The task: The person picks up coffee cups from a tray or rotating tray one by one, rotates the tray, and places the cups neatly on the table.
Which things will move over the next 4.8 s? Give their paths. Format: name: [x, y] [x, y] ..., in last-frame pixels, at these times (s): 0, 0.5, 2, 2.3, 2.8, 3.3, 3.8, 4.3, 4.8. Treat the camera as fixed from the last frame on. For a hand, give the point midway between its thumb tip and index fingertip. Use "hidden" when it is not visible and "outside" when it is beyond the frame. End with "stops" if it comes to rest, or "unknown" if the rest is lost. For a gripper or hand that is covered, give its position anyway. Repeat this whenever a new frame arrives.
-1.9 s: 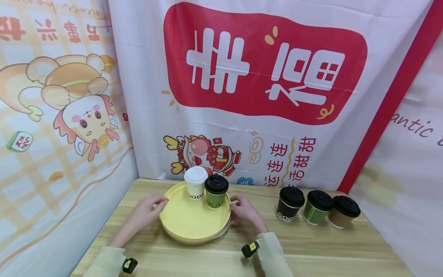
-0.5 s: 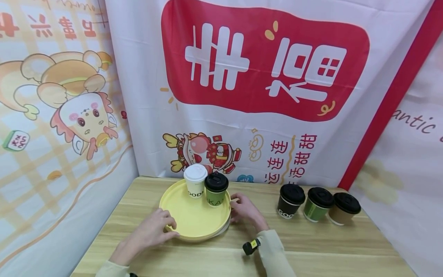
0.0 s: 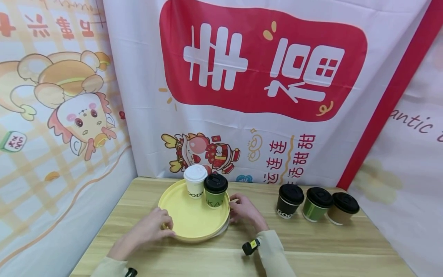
large green cup with black lid: [215, 190] [216, 192] [216, 194] [216, 194] [216, 195] [217, 198] stops
left hand: [170, 234] [167, 231] [176, 230] [179, 235] [178, 236] [172, 234] [169, 230] [178, 228] [184, 236]

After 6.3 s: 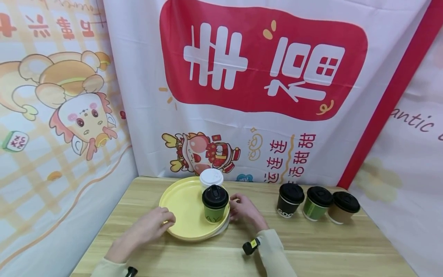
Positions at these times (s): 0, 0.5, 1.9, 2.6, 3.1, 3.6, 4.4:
left hand: [171, 224] [188, 230] [173, 235] [176, 208] [176, 191] [169, 187] [161, 193]

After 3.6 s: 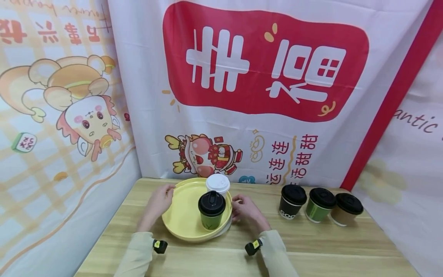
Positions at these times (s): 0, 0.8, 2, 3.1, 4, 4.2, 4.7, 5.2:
left hand: [172, 187] [164, 194] stops
right hand: [228, 203] [227, 203] [233, 197] [214, 192] [203, 198] stops

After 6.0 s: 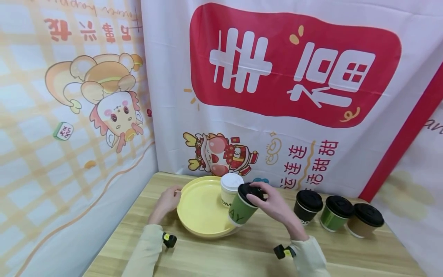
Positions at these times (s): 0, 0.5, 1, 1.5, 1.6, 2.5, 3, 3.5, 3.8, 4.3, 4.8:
large green cup with black lid: [245, 205] [266, 210] [295, 224] [317, 230] [324, 232] [356, 244] [364, 244] [366, 244] [366, 247] stops
right hand: [245, 190] [265, 195] [293, 206] [316, 212] [323, 214] [353, 225] [358, 227] [359, 229] [361, 230] [357, 215] [339, 199]

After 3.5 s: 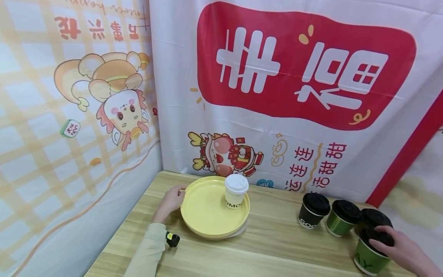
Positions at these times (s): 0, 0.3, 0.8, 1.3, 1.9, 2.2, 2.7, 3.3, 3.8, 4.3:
right hand: [366, 235] [368, 236] [366, 220] [347, 204] [299, 192] [284, 194] [265, 200] [252, 205] [246, 205] [245, 206]

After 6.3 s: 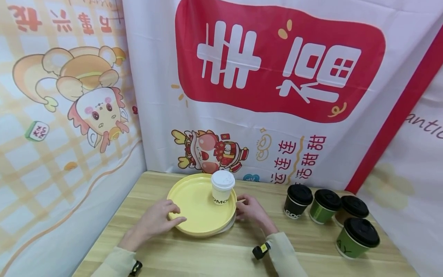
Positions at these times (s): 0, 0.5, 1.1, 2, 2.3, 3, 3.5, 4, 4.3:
left hand: [179, 217] [176, 226] [174, 224] [180, 222] [181, 230] [176, 228] [172, 224] [180, 222] [188, 230]

